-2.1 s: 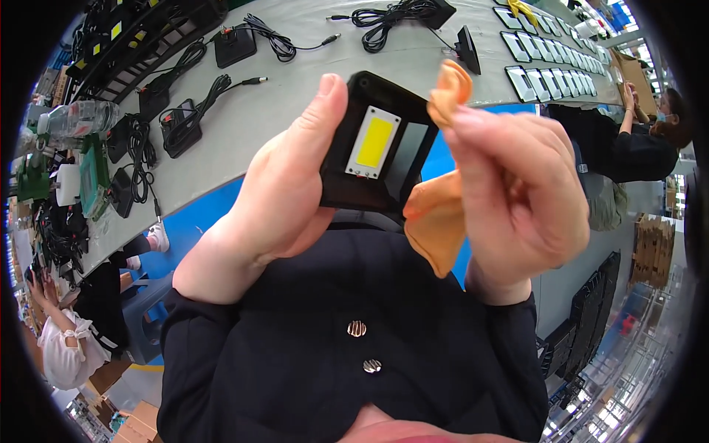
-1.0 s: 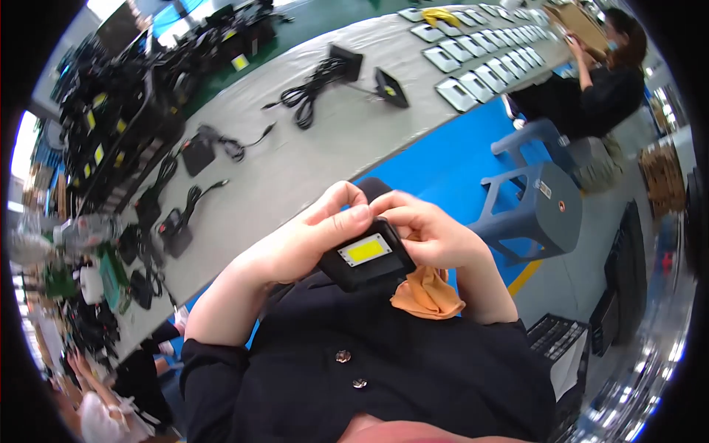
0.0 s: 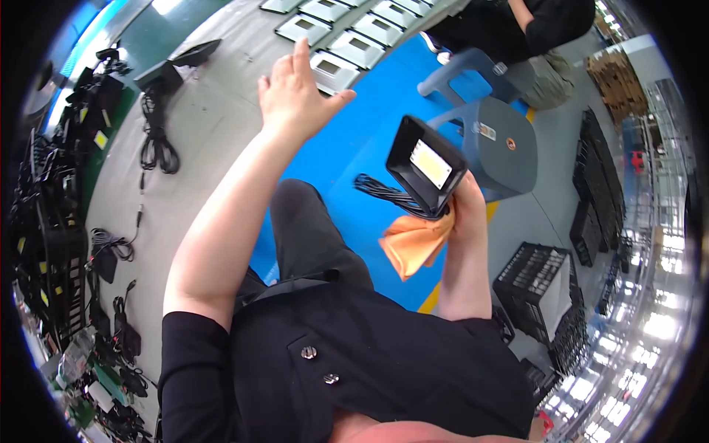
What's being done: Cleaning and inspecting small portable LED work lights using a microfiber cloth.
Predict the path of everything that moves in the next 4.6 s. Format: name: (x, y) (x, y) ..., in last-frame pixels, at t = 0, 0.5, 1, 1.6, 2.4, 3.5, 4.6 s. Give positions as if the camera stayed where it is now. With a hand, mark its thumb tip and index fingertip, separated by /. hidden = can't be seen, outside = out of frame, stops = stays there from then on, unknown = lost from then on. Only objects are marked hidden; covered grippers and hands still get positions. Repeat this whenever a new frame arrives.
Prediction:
orange microfiber cloth: (417, 241) (359, 239) (221, 289) (220, 285) (235, 274) (269, 237) (257, 210)
black LED work light with cable: (427, 165) (307, 171) (154, 288) (159, 289) (165, 278) (122, 332) (122, 332)
black LED work light with cable: (160, 80) (160, 80) (160, 80) (160, 80) (160, 80) (160, 80) (120, 145)
black LED work light with cable: (197, 53) (197, 53) (197, 53) (197, 53) (197, 53) (197, 53) (201, 127)
black-framed silver reflector cover: (332, 72) (211, 208) (167, 287) hidden hidden hidden hidden
left hand: (344, 92)/(298, 39) (226, 228)/(179, 181) (197, 290)/(133, 265) (200, 288)/(133, 265) (192, 282)/(156, 255) (118, 320)/(84, 287) (131, 165)/(141, 164)
right hand: (451, 162)/(434, 169) (351, 152)/(342, 159) (172, 264)/(183, 255) (177, 263)/(183, 251) (197, 258)/(180, 236) (238, 151)/(225, 173) (188, 157)/(185, 138)

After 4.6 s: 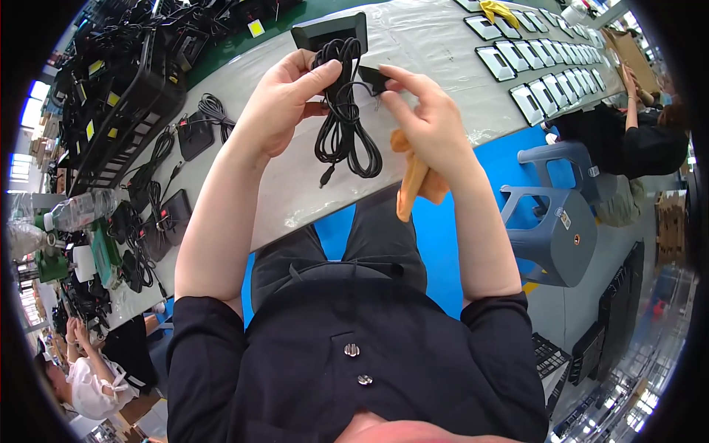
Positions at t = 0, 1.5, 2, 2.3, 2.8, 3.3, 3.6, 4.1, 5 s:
orange microfiber cloth: (419, 179) (422, 179) (423, 206) (434, 214) (425, 205) (428, 173) (418, 174) (406, 166) (412, 174)
black LED work light with cable: (330, 37) (382, 79) (389, 87) (392, 85) (409, 82) (325, 41) (297, 22) (312, 35) (314, 48)
black LED work light with cable: (373, 80) (433, 80) (434, 104) (459, 123) (445, 108) (401, 101) (388, 111) (395, 93) (402, 56)
left hand: (337, 61)/(334, 69) (318, 112)/(310, 90) (358, 128)/(359, 109) (360, 118)/(364, 112) (399, 103)/(400, 95) (348, 65)/(349, 54) (298, 42)/(325, 47) (311, 54)/(337, 56) (274, 60)/(331, 63)
right hand: (386, 96)/(383, 79) (402, 104)/(408, 86) (397, 137)/(395, 128) (412, 143)/(411, 135) (400, 132)/(391, 124) (403, 88)/(394, 90) (388, 87)/(386, 82) (360, 97)/(367, 81) (368, 95)/(374, 86)

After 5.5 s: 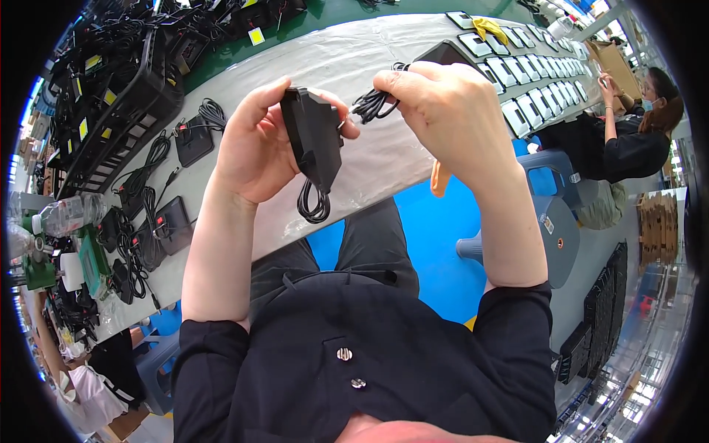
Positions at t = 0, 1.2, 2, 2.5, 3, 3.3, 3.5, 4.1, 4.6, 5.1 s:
orange microfiber cloth: (440, 178) (353, 168) (365, 299) (332, 227) (376, 302) (372, 293) (441, 323) (477, 276) (511, 259) (515, 258)
black LED work light with cable: (312, 137) (307, 261) (298, 276) (282, 261) (313, 255) (293, 256) (394, 257) (513, 201) (548, 214) (552, 209)
black LED work light with cable: (445, 58) (394, 65) stops
left hand: (277, 74)/(341, 104) (299, 223)/(333, 160) (267, 233)/(310, 185) (267, 235)/(298, 182) (277, 224)/(306, 182) (249, 219)/(299, 185) (341, 219)/(382, 202) (493, 157)/(496, 157) (414, 75)/(430, 52) (477, 91)/(475, 64)
right hand: (406, 97)/(389, 82) (357, 204)/(349, 190) (373, 194)/(375, 185) (345, 245)/(333, 238) (369, 240)/(364, 235) (400, 280)/(398, 281) (406, 250)/(396, 201) (500, 213)/(488, 190) (549, 221)/(538, 204) (554, 221)/(545, 200)

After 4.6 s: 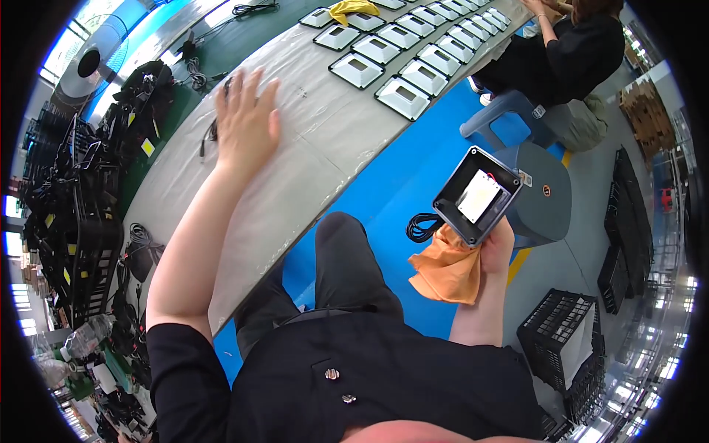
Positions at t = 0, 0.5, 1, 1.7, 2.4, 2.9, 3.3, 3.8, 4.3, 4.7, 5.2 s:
orange microfiber cloth: (449, 267) (435, 276) (391, 290) (327, 260) (284, 287) (295, 290) (294, 271) (246, 181) (242, 167) (306, 168) (320, 370)
black LED work light with cable: (477, 196) (466, 199) (348, 200) (241, 235) (209, 271) (218, 272) (211, 266) (174, 186) (134, 240) stops
black LED work light with cable: (248, 117) (248, 117) (248, 117) (248, 117) (248, 117) (248, 117) (248, 117) (248, 117) (238, 136) (229, 152) (237, 309)
black LED work light with cable: (138, 261) (138, 261) (138, 261) (138, 261) (138, 261) (138, 261) (138, 261) (144, 256) (125, 271) (126, 280) (126, 280)
black-framed silver reflector cover: (357, 70) (355, 70) (308, 130) (226, 253) hidden hidden hidden hidden hidden hidden hidden
left hand: (274, 112)/(276, 81) (355, 85)/(343, 56) (303, 162)/(282, 119) (246, 264)/(195, 219) (240, 279)/(174, 245) (246, 284)/(211, 255) (231, 277)/(199, 247) (147, 256)/(133, 233) (128, 282)/(110, 255) (173, 279)/(145, 232) (244, 381)/(175, 246)
right hand: (487, 201)/(465, 185) (483, 207)/(459, 186) (391, 193)/(377, 201) (249, 216)/(287, 214) (214, 251)/(243, 249) (242, 265)/(229, 232) (239, 259)/(216, 230) (190, 186)/(180, 160) (189, 149)/(180, 121) (256, 140)/(259, 141) (271, 325)/(251, 320)

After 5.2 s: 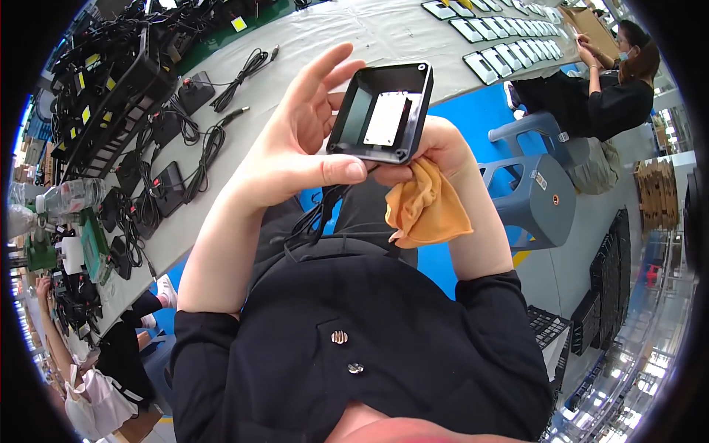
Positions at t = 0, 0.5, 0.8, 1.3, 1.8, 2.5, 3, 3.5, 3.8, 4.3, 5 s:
orange microfiber cloth: (427, 207) (413, 128) (310, 117) (303, 87) (312, 138) (453, 132) (477, 201) (499, 188) (517, 201) (486, 166) (369, 119)
black LED work light with cable: (381, 114) (315, 126) (288, 117) (280, 139) (300, 124) (355, 117) (406, 111) (520, 123) (544, 149) (474, 104) (285, 121)
black-framed silver reflector cover: (481, 68) (481, 68) (481, 68) (481, 68) (481, 68) (481, 68) (481, 68) (481, 68) (484, 73) (375, 89) (278, 134)
left hand: (372, 174)/(348, 45) (342, 177)/(284, 71) (324, 167)/(254, 75) (322, 170)/(263, 96) (325, 167)/(276, 90) (373, 185)/(310, 62) (410, 170)/(372, 62) (492, 119)/(471, 41) (488, 98)/(473, 43) (369, 112)/(362, 56) (298, 157)/(248, 99)
right hand: (398, 146)/(376, 138) (424, 96)/(426, 49) (331, 146)/(308, 131) (311, 118)/(301, 107) (327, 164)/(314, 152) (457, 126)/(467, 99) (478, 129)/(457, 97) (521, 139)/(503, 120) (548, 161)/(535, 141) (481, 123)/(475, 123) (303, 119)/(335, 117)

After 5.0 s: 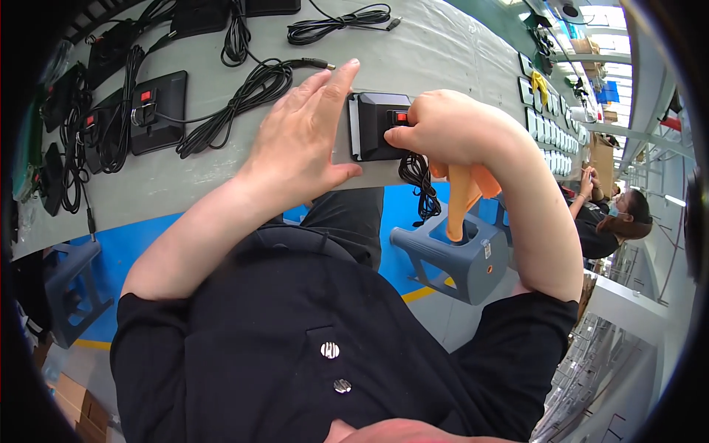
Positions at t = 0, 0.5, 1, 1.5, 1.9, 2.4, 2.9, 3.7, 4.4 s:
orange microfiber cloth: (465, 194) (458, 181) (445, 190) (391, 235) (413, 144) (472, 245) (478, 224) (475, 256) (470, 268)
black LED work light with cable: (382, 125) (375, 127) (386, 131) (376, 130) (283, 98) (271, 92) stops
black LED work light with cable: hidden hidden hidden hidden hidden hidden hidden (538, 21) (431, 72)
left hand: (349, 159)/(355, 62) (351, 156)/(357, 62) (365, 150)/(382, 102) (357, 138)/(373, 104) (266, 125)/(293, 61) unknown
right hand: (398, 136)/(424, 154) (385, 132)/(421, 151) (390, 128)/(418, 150) (403, 198)/(413, 199) (420, 79)/(439, 45) (499, 208)/(502, 195) (502, 197)/(504, 188) (518, 233)/(510, 223) (509, 251)/(505, 238)

